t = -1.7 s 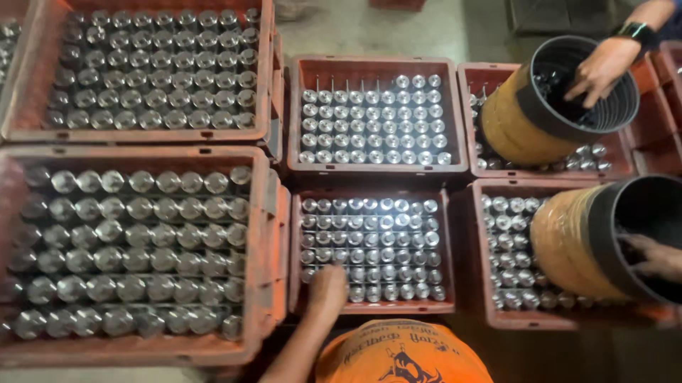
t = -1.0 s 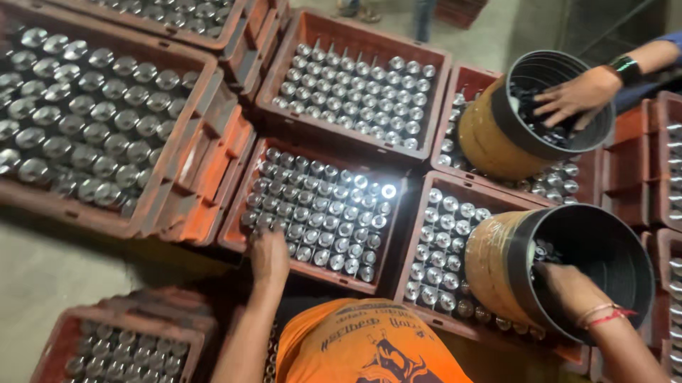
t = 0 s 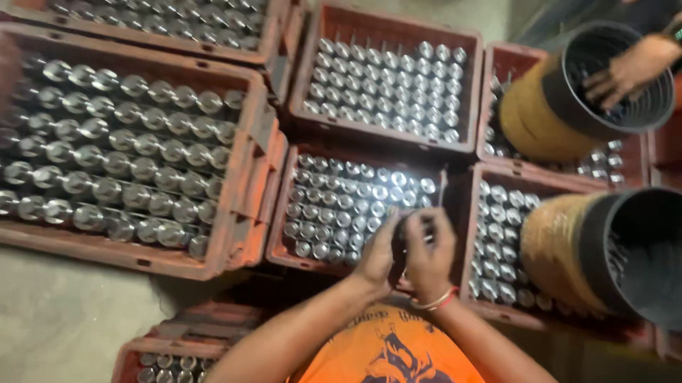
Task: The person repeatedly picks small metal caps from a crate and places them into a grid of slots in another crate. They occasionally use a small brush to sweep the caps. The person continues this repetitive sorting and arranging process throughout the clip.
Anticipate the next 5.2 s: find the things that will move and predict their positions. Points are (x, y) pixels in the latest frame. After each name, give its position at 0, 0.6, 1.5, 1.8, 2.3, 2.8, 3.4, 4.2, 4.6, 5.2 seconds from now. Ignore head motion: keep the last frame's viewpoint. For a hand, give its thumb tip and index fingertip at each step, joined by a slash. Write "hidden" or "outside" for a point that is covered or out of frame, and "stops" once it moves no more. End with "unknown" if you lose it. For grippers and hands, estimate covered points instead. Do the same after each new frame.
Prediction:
handful of small dark caps: (403, 238) (342, 244) (350, 279) (349, 281) (339, 293) (330, 298) (348, 292) (337, 298) (346, 295) (347, 299)
left hand: (392, 217)/(416, 220) (337, 223)/(350, 222) (348, 250)/(358, 257) (349, 259)/(359, 259) (334, 276)/(349, 281) (328, 285)/(337, 280) (352, 281)/(352, 282) (344, 290)/(349, 291) (342, 281)/(340, 284) (348, 297)/(355, 298)
right hand: (412, 215)/(410, 218) (344, 236)/(332, 221) (346, 269)/(349, 254) (352, 275)/(337, 260) (325, 251)/(315, 238) (322, 261)/(310, 250) (359, 273)/(354, 264) (355, 268)/(338, 258) (351, 299)/(344, 286) (376, 251)/(375, 246)

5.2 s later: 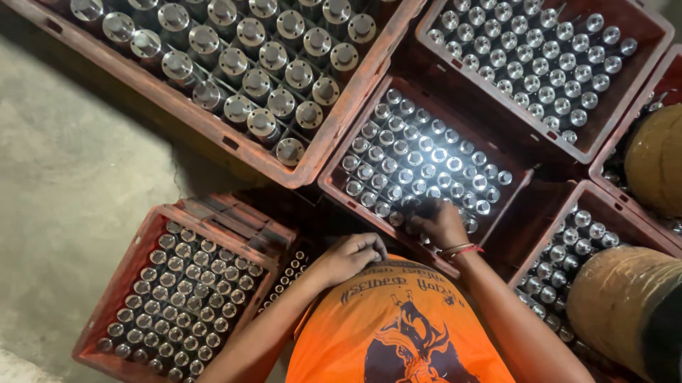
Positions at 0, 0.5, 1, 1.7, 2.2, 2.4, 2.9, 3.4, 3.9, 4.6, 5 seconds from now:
handful of small dark caps: (373, 253) (376, 256) (368, 235) (364, 233) (359, 228) (363, 233) (368, 245) (373, 239) (381, 244) (377, 232) (387, 241)
left hand: (375, 252)/(380, 256) (379, 259)/(382, 262) (372, 243)/(378, 242) (368, 246)/(370, 243) (369, 240)/(360, 234) (369, 242)/(366, 236) (374, 247)/(371, 251) (382, 250)/(373, 250) (391, 253)/(386, 256) (384, 244)/(378, 238) (403, 244)/(392, 246)
right hand: (415, 220)/(414, 215) (399, 214)/(402, 213) (395, 232)/(397, 227) (384, 236)/(392, 237) (379, 231)/(383, 225) (372, 248)/(377, 236) (405, 242)/(408, 231) (399, 236)/(406, 234) (435, 254)/(438, 252) (404, 248)/(410, 243) (403, 252)/(405, 249)

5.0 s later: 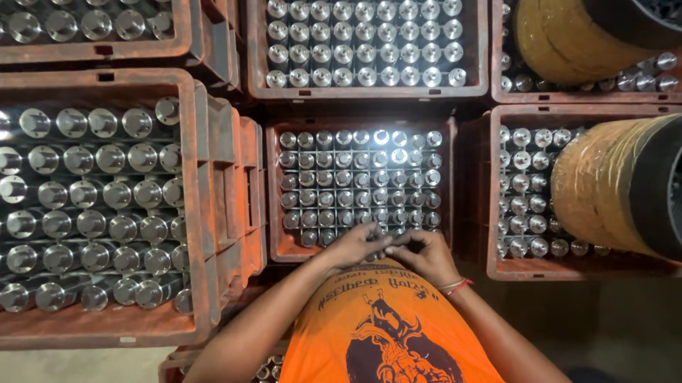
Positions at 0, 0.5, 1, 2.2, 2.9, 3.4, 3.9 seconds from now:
handful of small dark caps: (375, 245) (374, 253) (371, 254) (373, 257) (367, 269) (538, 185) hidden
left hand: (390, 240)/(383, 246) (374, 246)/(381, 253) (380, 243)/(377, 246) (384, 247)/(383, 259) (383, 251)/(379, 264) (572, 188)/(554, 203) (625, 166)/(620, 148)
right hand: (391, 250)/(392, 245) (413, 240)/(417, 233) (412, 252)/(419, 229) (430, 248)/(436, 244) (435, 226)/(437, 229) (409, 256)/(404, 243) (484, 276)/(482, 254)

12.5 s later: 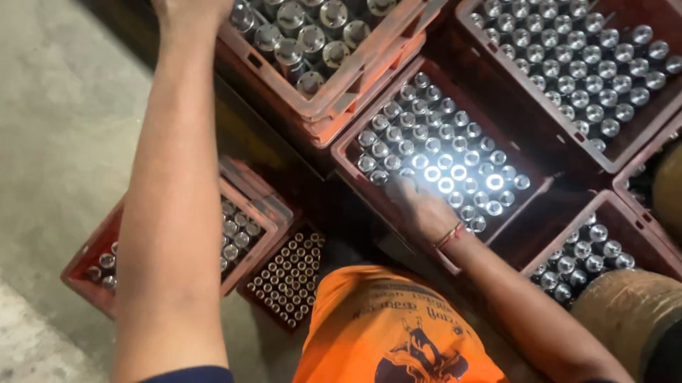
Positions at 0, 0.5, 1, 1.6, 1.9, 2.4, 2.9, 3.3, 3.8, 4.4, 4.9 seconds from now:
small pale cylindrical brush tool: (401, 189) (437, 175) (445, 170) (463, 166) (474, 152) (518, 148) (489, 172) (478, 203) (453, 222) (462, 260) (493, 243)
right hand: (406, 200)/(401, 177) (434, 196)/(421, 178) (442, 173)/(457, 137) (467, 172)/(483, 145) (479, 154)/(505, 140) (500, 156)/(539, 135) (494, 176)/(527, 159) (463, 211)/(499, 192) (445, 228)/(468, 208) (452, 253)/(465, 246) (482, 237)/(513, 239)

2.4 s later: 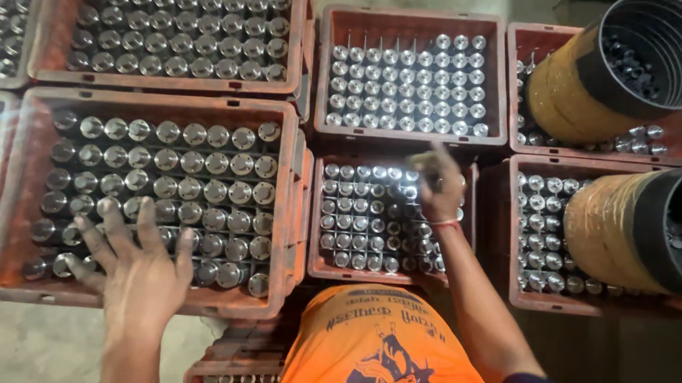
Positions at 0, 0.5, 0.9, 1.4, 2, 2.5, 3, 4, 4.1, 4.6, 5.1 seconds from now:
small pale cylindrical brush tool: (425, 162) (421, 191) (433, 216) (428, 247) (457, 272) (467, 238) (445, 208) (475, 169) (460, 170) (478, 192) (460, 236)
left hand: (190, 231)/(144, 197) (350, 203)/(360, 166) (331, 211)/(337, 193) (355, 233)/(351, 209) (352, 239)/(355, 212) (351, 242)/(353, 213) (348, 243)/(347, 220) (348, 244)/(344, 222) stops
right hand: (419, 174)/(429, 145) (427, 190)/(437, 166) (429, 228)/(440, 199) (426, 254)/(428, 230) (445, 272)/(450, 260) (457, 239)/(477, 225) (446, 207)/(458, 187) (464, 168)/(486, 152) (446, 174)/(464, 155) (476, 202)/(492, 175) (467, 236)/(489, 221)

